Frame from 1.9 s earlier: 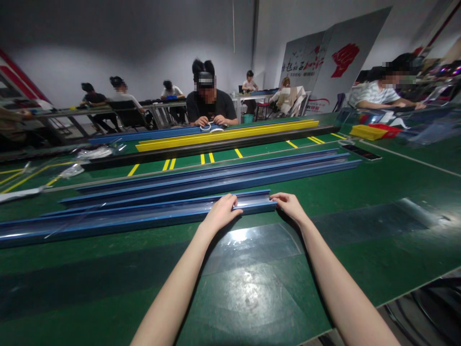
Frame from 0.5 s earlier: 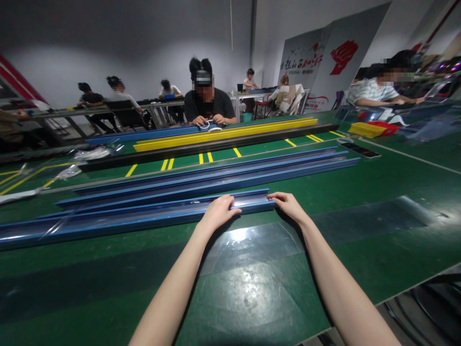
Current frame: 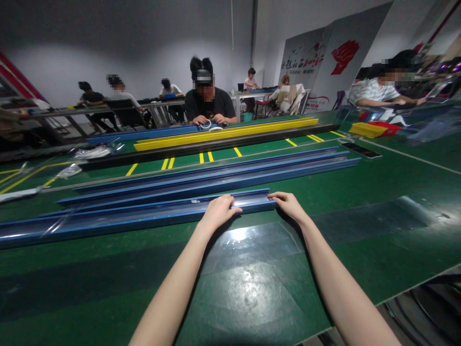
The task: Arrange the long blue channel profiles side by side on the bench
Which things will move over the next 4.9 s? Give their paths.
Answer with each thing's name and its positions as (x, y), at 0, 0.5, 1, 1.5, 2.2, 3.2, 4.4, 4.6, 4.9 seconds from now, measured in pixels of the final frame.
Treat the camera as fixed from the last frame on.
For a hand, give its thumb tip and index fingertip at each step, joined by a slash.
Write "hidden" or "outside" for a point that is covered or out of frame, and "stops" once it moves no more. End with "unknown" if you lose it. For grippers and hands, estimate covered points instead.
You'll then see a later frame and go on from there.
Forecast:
long blue channel profile: (107, 217) (106, 218) (107, 218) (104, 219) (112, 218) (123, 218) stops
left hand: (241, 209)/(233, 211) (241, 210)/(235, 209) (241, 210)/(236, 208) (236, 213)/(231, 210) stops
right hand: (272, 198)/(267, 198) (274, 196)/(269, 196) (273, 192)/(269, 197) (249, 209)/(250, 207) (268, 203)/(268, 203) (253, 208)/(254, 203) stops

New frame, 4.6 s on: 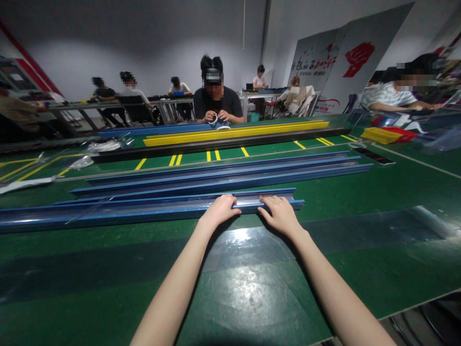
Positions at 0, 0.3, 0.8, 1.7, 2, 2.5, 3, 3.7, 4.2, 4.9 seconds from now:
right hand: (259, 208)/(260, 203) (260, 208)/(260, 203) (259, 209)/(260, 204) (260, 208)/(263, 207) (260, 208)/(263, 206) (260, 208)/(263, 207) (260, 208)/(262, 208) (260, 208)/(263, 207) (252, 208)/(254, 208) (268, 205)/(270, 206)

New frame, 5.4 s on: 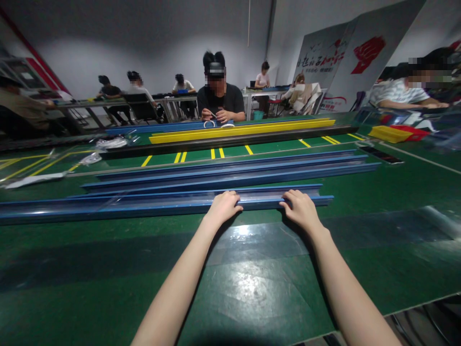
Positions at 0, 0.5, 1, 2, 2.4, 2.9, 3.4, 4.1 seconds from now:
right hand: (282, 202)/(283, 202) (260, 205)/(265, 203) stops

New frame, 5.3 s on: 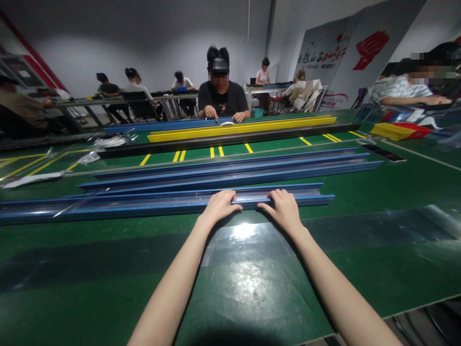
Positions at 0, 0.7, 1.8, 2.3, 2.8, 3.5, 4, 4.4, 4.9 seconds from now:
long blue channel profile: (156, 204) (157, 204) (157, 203) (156, 204) (178, 202) (183, 202) stops
right hand: (259, 205)/(268, 201) (259, 204)/(272, 202) (249, 203)/(250, 202) (251, 202)/(253, 203) (276, 198)/(277, 201) (259, 202)/(264, 202) stops

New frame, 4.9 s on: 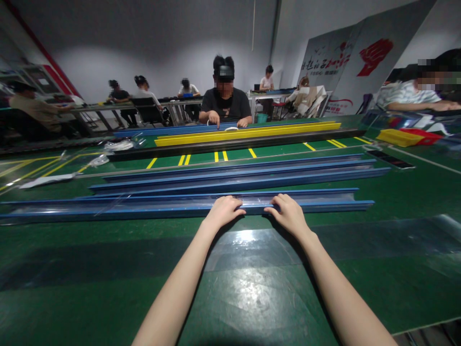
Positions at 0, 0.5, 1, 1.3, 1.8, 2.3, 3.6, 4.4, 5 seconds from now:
long blue channel profile: (189, 206) (190, 205) (191, 206) (191, 206) (189, 205) (188, 206) (209, 204) (211, 204) (217, 203)
right hand: (266, 208)/(271, 207) (266, 207)/(271, 208) (266, 207)/(271, 208) (266, 207)/(271, 208) (264, 208)/(268, 207) (256, 208)/(257, 207) (277, 204)/(280, 207) (260, 206)/(265, 208) (269, 204)/(274, 206)

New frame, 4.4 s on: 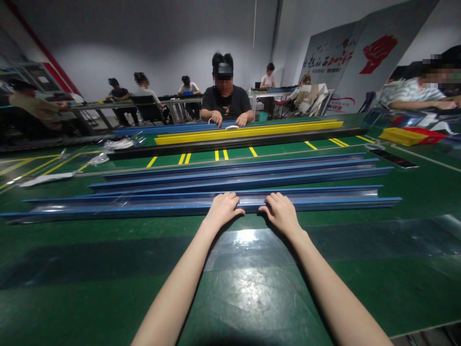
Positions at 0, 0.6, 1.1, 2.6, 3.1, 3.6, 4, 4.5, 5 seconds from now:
right hand: (260, 205)/(265, 207) (269, 204)/(275, 205) (267, 207)/(268, 203) (263, 208)/(264, 200) stops

